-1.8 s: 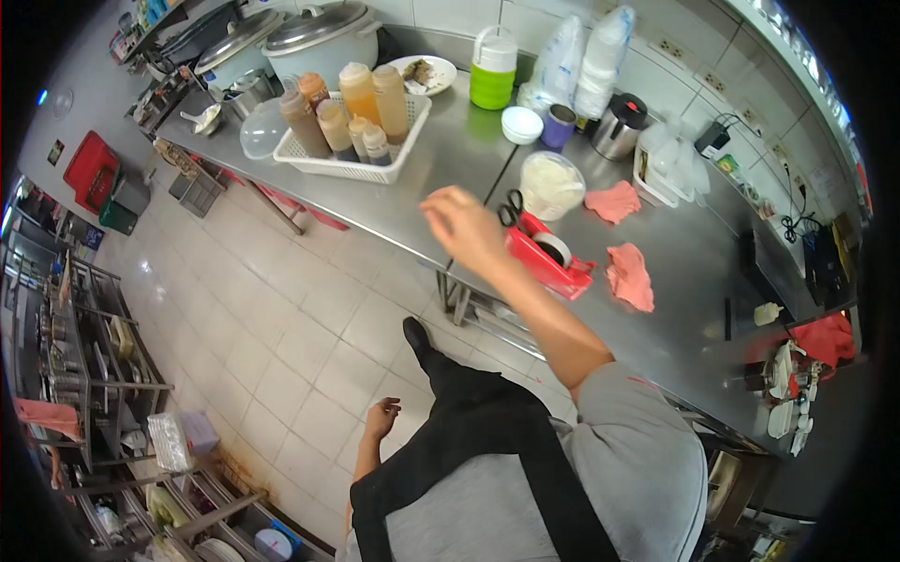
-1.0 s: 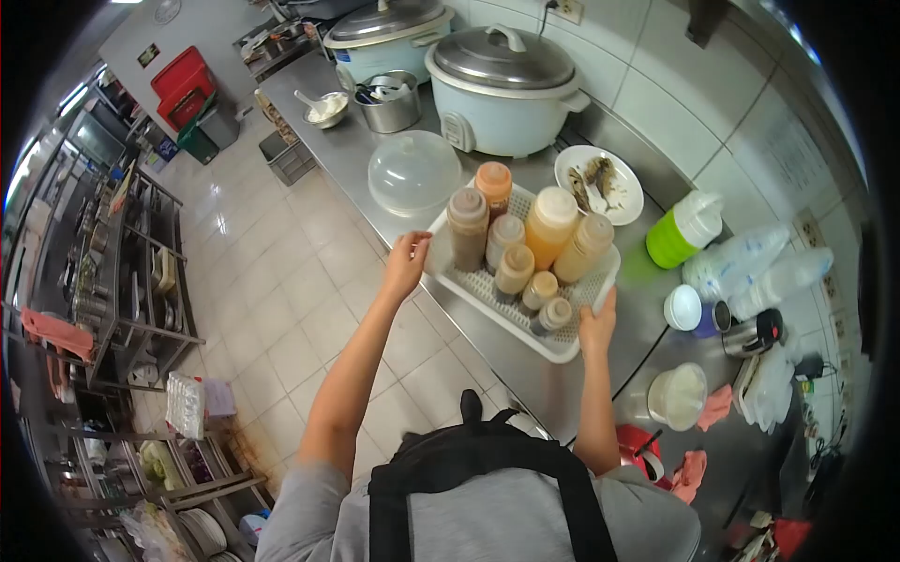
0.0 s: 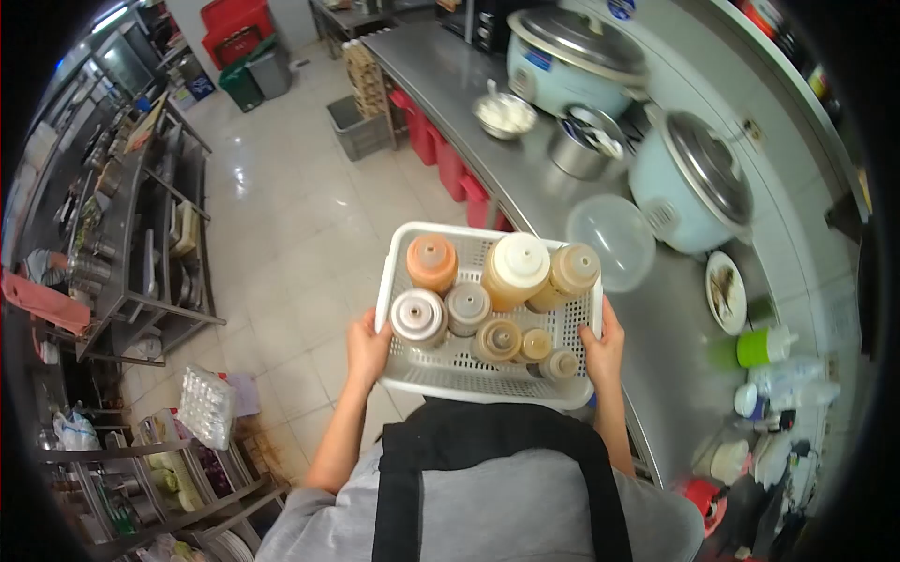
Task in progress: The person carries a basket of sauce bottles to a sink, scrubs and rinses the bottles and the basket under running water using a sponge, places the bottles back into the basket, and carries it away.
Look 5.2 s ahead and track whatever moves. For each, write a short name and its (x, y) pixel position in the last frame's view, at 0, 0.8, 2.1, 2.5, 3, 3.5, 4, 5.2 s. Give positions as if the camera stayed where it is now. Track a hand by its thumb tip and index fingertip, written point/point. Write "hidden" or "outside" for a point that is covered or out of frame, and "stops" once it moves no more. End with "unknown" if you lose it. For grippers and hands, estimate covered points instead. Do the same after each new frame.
white plastic basket: (489, 318) (241, 127) (238, 38) (259, 20) (278, 4) outside outside outside
red sauce bottle with orange cap: (432, 264) (202, 135) (224, 39) (245, 21) (267, 4) outside outside outside
brown sauce squeeze bottle: (419, 319) (209, 156) (220, 48) (241, 29) (262, 10) outside outside outside
clear squeeze bottle of dark sauce: (467, 309) (241, 160) (236, 51) (255, 31) (274, 12) outside outside outside
large orange sauce bottle with white cap: (515, 273) (233, 105) (240, 28) (261, 12) outside outside outside outside
green bin lid: (263, 46) (263, 46) (263, 46) (263, 46) (263, 46) (263, 46) (263, 46) (229, 47)
left hand: (392, 320)/(391, 309) (210, 186)/(210, 184) (218, 58)/(218, 60) (238, 37)/(239, 38) (259, 16)/(260, 17) outside outside (235, 72)/(243, 78)
right hand: (583, 328)/(593, 293) (299, 105)/(298, 91) (266, 29)/(272, 23) (282, 13)/(287, 8) outside outside outside (236, 36)/(237, 39)

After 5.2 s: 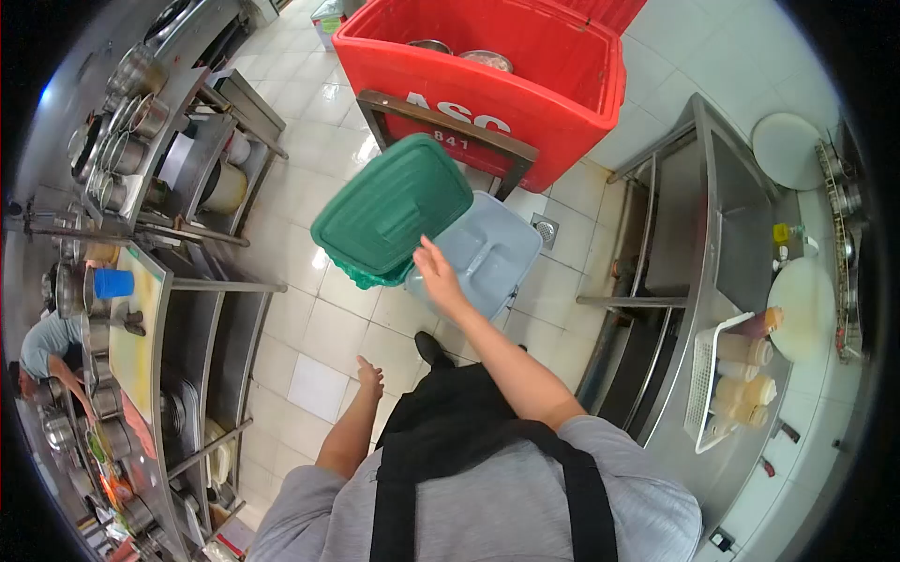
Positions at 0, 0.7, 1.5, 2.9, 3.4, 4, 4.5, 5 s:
green bin lid: (392, 207) (311, 205) (311, 205) (311, 205) (242, 110) (275, 79) (306, 30) (306, 30)
green bin with liner: (368, 261) (368, 261) (368, 261) (368, 261) (233, 122) (258, 91) (291, 45) (291, 45)
grey lidded bin: (481, 257) (481, 257) (353, 229) (318, 159) stops
left hand: (357, 352)/(370, 362) (298, 349)/(310, 350) (284, 226)/(281, 224) (273, 218)/(271, 219) (238, 163)/(236, 170) (278, 112)/(279, 118) (258, 131)/(264, 136) (209, 215)/(212, 217)
right hand: (417, 256)/(422, 238) (442, 245)/(441, 249) (387, 208)/(387, 200) (371, 50)/(371, 32) (363, 50)/(375, 37) stops

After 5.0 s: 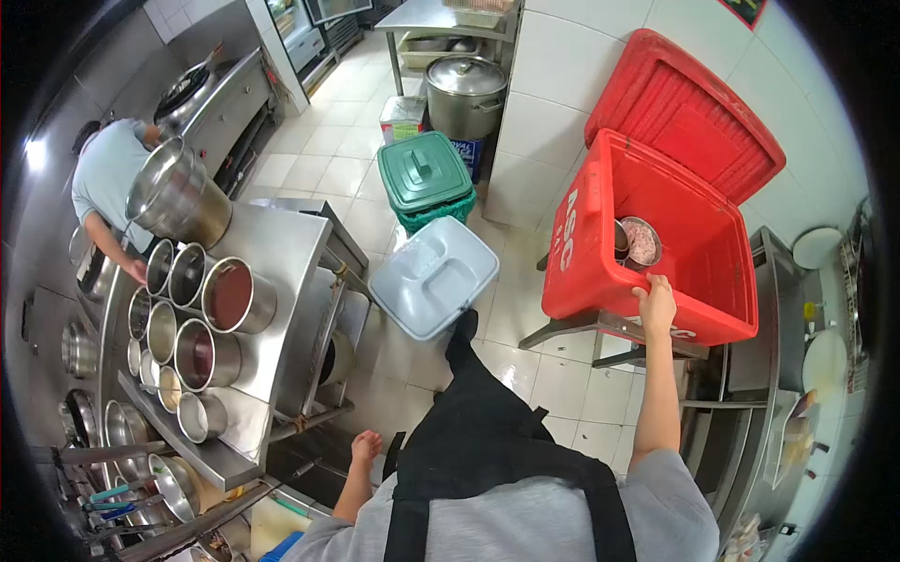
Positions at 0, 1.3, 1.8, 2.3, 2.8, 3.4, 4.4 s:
red sauce bottle with orange cap: (803, 403) (803, 403) (803, 403) (803, 403) (803, 403) (802, 405) (805, 318)
left hand: (371, 430)/(370, 428) (407, 394)/(403, 393) (557, 403)/(545, 403) (668, 417)/(661, 417) (800, 437)/(812, 418) (814, 406)/(820, 385) (818, 315)/(818, 306)
right hand: (638, 291)/(650, 277) (636, 290)/(651, 278) (630, 492)/(634, 496) (699, 473)/(702, 470) (759, 453)/(753, 450) (783, 432)/(778, 430) (745, 369)/(743, 371)

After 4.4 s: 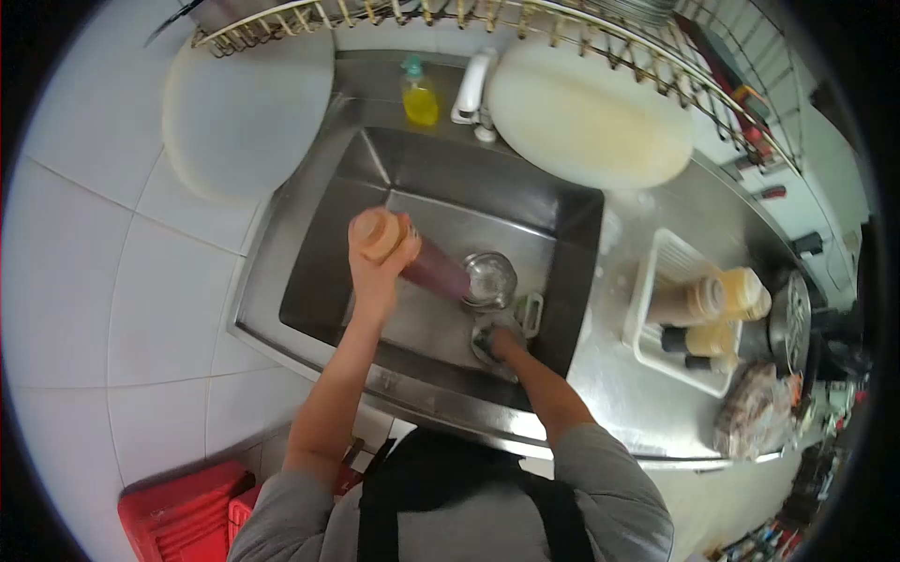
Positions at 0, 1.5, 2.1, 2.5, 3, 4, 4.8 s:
red sauce bottle with orange cap: (416, 259) (378, 269) (374, 246) (379, 266) (395, 267) (439, 261) (612, 244)
blue-green sponge: (485, 341) (447, 293) (422, 277) (417, 292) (457, 326) (491, 344) (638, 330)
left hand: (412, 241)/(383, 215) (336, 245)/(341, 208) (363, 227)/(354, 206) (355, 243)/(353, 222) (304, 208)/(365, 173) (408, 215)/(405, 185) (652, 246)/(636, 198)
right hand: (492, 342)/(495, 336) (447, 253)/(424, 260) (425, 273)/(433, 254) (434, 269)/(428, 256) (464, 283)/(425, 283) (505, 301)/(480, 290) (633, 326)/(652, 323)

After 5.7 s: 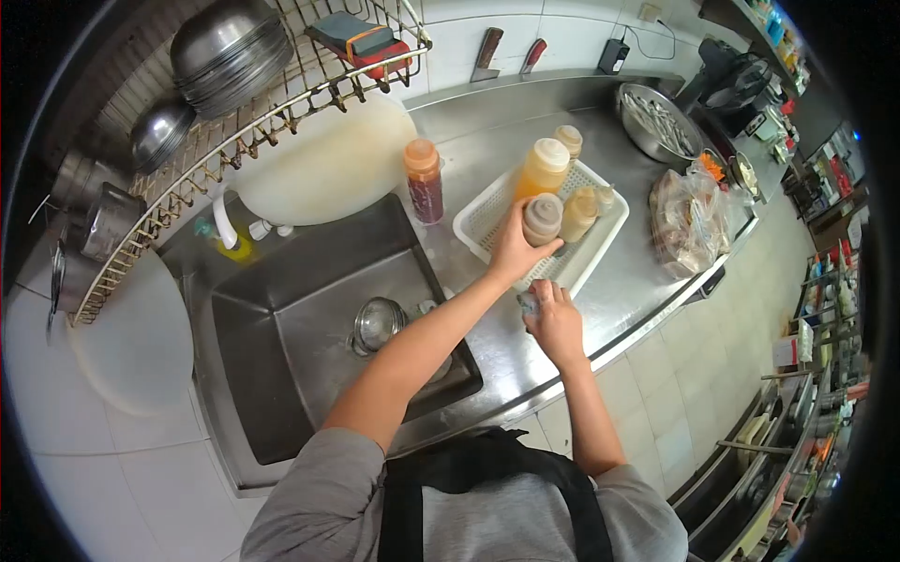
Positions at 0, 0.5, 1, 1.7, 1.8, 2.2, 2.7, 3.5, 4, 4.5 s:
brown sauce squeeze bottle: (539, 229) (411, 235) (278, 348) (240, 367) (234, 369) (246, 383) (248, 370) (412, 220) (440, 188) (440, 188)
clear squeeze bottle of dark sauce: (536, 225) (536, 225) (536, 225) (536, 225) (536, 225) (536, 225) (536, 225) (536, 225) (536, 225) (553, 252)
blue-green sponge: (529, 303) (459, 284) (313, 343) (299, 346) (273, 366) (334, 370) (293, 375) (467, 317) (540, 301) (562, 322)
left hand: (560, 244)/(530, 198) (436, 236)/(392, 202) (256, 351)/(228, 327) (179, 367)/(177, 346) (197, 364)/(183, 350) (171, 388)/(187, 327) (214, 357)/(197, 328) (430, 196)/(388, 184) (520, 218)/(484, 185) (575, 262)/(550, 221)
right hand: (529, 313)/(536, 287) (487, 266)/(483, 239) (301, 326)/(289, 316) (288, 361)/(283, 334) (265, 385)/(257, 348) (295, 346)/(283, 361) (280, 372)/(279, 346) (470, 296)/(465, 294) (533, 305)/(544, 293) (561, 315)/(568, 295)

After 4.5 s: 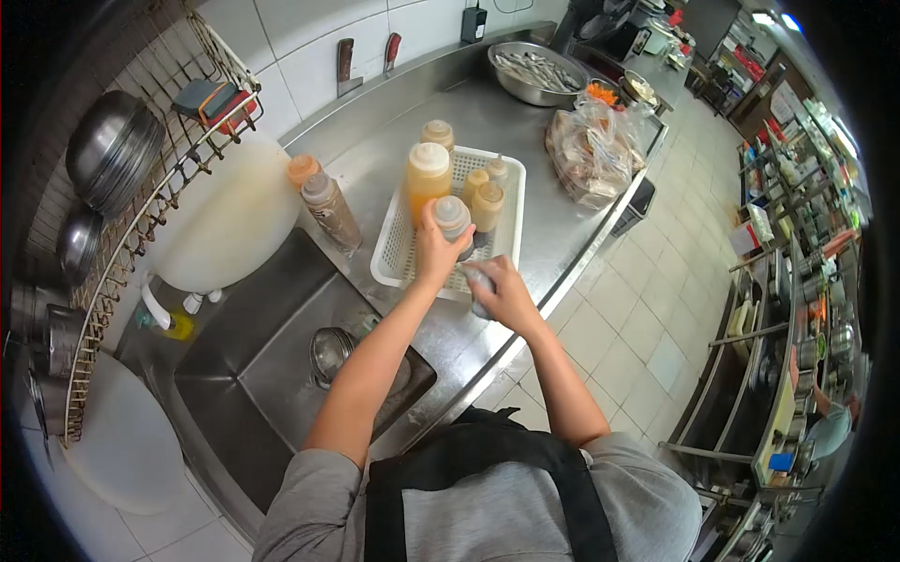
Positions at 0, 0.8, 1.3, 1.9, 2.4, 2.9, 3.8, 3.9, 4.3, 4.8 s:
clear squeeze bottle of dark sauce: (453, 228) (314, 321) (288, 372) (303, 338) (275, 323) (336, 252) (349, 247) stops
large orange sauce bottle with white cap: (429, 180) (429, 180) (429, 180) (429, 180) (429, 180) (429, 180) (424, 216) (403, 221) (283, 321) (212, 397)
blue-green sponge: (480, 289) (333, 308) (294, 330) (293, 310) (312, 327) (417, 280) (482, 258) (444, 249) (351, 313) (317, 407)
left hand: (474, 229)/(436, 200) (287, 344)/(282, 313) (272, 433)/(325, 390) (268, 345)/(290, 321) (235, 329)/(255, 295) (359, 250)/(311, 242) (445, 200)/(390, 183) (434, 211)/(374, 190) (263, 312)/(222, 273) (147, 443)/(127, 333)
right hand: (475, 284)/(476, 262) (290, 343)/(304, 271) (268, 357)/(250, 337) (265, 351)/(272, 290) (314, 316)/(297, 287) (407, 294)/(417, 261) (477, 272)/(474, 249) (437, 258)/(443, 225) (346, 292)/(329, 289) (288, 354)/(261, 378)

